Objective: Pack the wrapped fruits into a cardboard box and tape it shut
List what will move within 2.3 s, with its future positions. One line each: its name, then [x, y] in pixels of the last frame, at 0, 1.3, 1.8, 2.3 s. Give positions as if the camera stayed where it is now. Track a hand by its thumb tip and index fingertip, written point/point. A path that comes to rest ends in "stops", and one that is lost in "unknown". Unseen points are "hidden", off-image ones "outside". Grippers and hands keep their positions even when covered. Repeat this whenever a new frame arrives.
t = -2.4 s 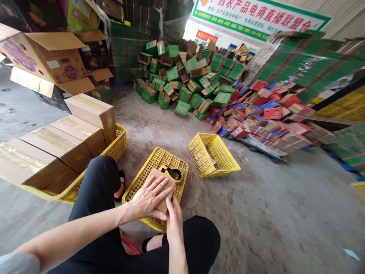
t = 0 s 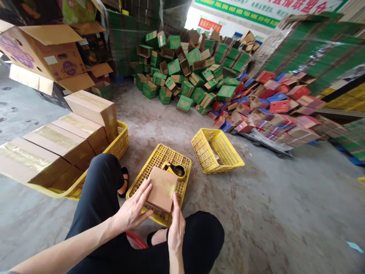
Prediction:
taped brown cardboard box: [161, 191] [159, 190] [144, 183] [159, 190]
left hand: [151, 209]/[151, 185] [148, 209]/[149, 185] [127, 185]/[128, 171] [135, 178]/[138, 179]
right hand: [178, 205]/[175, 192] [174, 200]/[173, 193] [160, 192]/[161, 188] [177, 201]/[182, 197]

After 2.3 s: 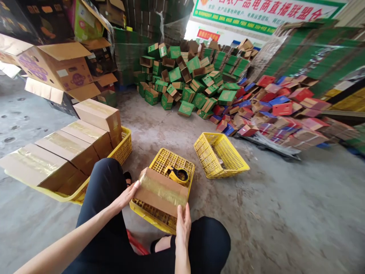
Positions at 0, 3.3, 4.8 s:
taped brown cardboard box: [161, 195] [83, 125] [83, 125]
left hand: [138, 182]/[140, 183] [113, 144]/[115, 140] outside
right hand: [180, 206]/[185, 202] [154, 147]/[154, 150] unknown

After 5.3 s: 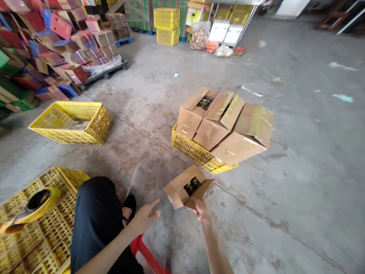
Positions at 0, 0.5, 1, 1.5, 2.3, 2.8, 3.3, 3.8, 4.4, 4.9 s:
open cardboard box of wrapped fruits: [189, 189] [157, 159] outside [11, 246] [10, 240] [17, 238] [33, 233] [34, 234] [18, 240] [17, 242]
left hand: [158, 209]/[161, 198] [137, 184]/[129, 160] outside outside outside outside outside outside outside outside
right hand: [192, 193]/[190, 195] [150, 180]/[150, 178] outside/[17, 234] [10, 226]/[17, 226] [3, 209]/[29, 193] [25, 218]/[40, 206] [47, 224]/[51, 203] [33, 237]/[31, 222] [16, 224]/[22, 215] [42, 198]/[44, 192]

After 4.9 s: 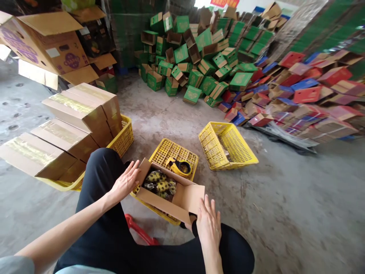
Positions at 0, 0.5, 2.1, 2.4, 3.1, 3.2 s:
wrapped yellow-green fruit: [153, 177] [153, 177] [157, 175] [160, 176] stops
left hand: [136, 179]/[141, 172] [150, 196]/[141, 173] [164, 193]/[172, 182] [163, 187]/[170, 175] unknown
right hand: [204, 211]/[200, 198] [184, 207]/[201, 201] [171, 195]/[175, 183] [167, 186]/[171, 181] [170, 190]/[174, 182] [172, 191]/[175, 182]

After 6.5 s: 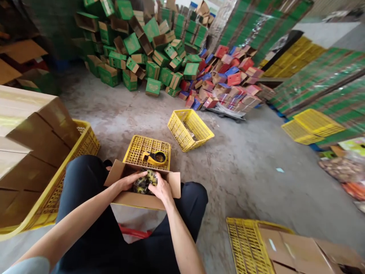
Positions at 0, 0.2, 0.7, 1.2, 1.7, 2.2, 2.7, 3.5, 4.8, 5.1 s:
wrapped yellow-green fruit: [151, 179] [156, 177] [162, 181] [158, 179] [159, 180] [159, 177] [156, 175] [156, 178] [158, 185] [153, 185]
left hand: [147, 171]/[149, 173] [149, 172]/[151, 175] [152, 174]/[151, 179] [141, 179]/[141, 169] [142, 183]/[143, 184] [140, 192]/[145, 188] [143, 188]/[143, 188] [135, 190]/[140, 190] [140, 182]/[141, 178] [139, 178]/[141, 179]
right hand: [150, 185]/[154, 172] [160, 182]/[161, 172] [165, 174]/[164, 172] [161, 174]/[162, 173] [158, 175]/[154, 177] [155, 189]/[153, 187] [163, 173]/[162, 178] [158, 182]/[162, 173] [159, 179]/[159, 174] [159, 180]/[160, 176]

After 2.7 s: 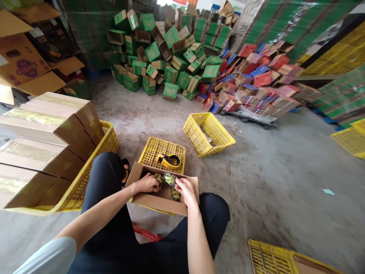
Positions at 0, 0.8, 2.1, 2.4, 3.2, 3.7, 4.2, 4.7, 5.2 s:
wrapped yellow-green fruit: [169, 180] [170, 182] [171, 190] [167, 190] [170, 191] [162, 190] [175, 186] [173, 187] [166, 185]
left hand: [157, 190]/[157, 190] [148, 192]/[153, 192] [154, 184]/[154, 181] [153, 181]/[155, 181] [151, 181]/[156, 182] [147, 180]/[152, 177] [159, 191]/[165, 180] [158, 194]/[164, 186] [165, 182]/[166, 176]
right hand: [177, 178]/[176, 183] [172, 187]/[176, 178] [173, 184]/[172, 179] [173, 185]/[174, 181] [176, 178]/[177, 182] [165, 183]/[164, 183] [179, 184]/[174, 180] [176, 190]/[174, 191] [171, 187]/[169, 183]

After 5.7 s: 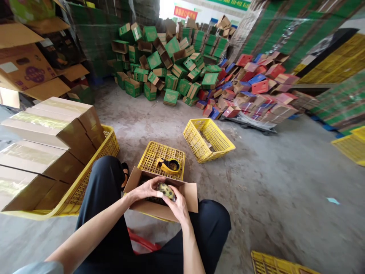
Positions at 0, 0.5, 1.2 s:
left hand: [163, 194]/[167, 180] [161, 180]/[161, 188] [163, 183]/[163, 184]
right hand: [165, 195]/[168, 185] [173, 188]/[169, 186] [166, 194]/[171, 184]

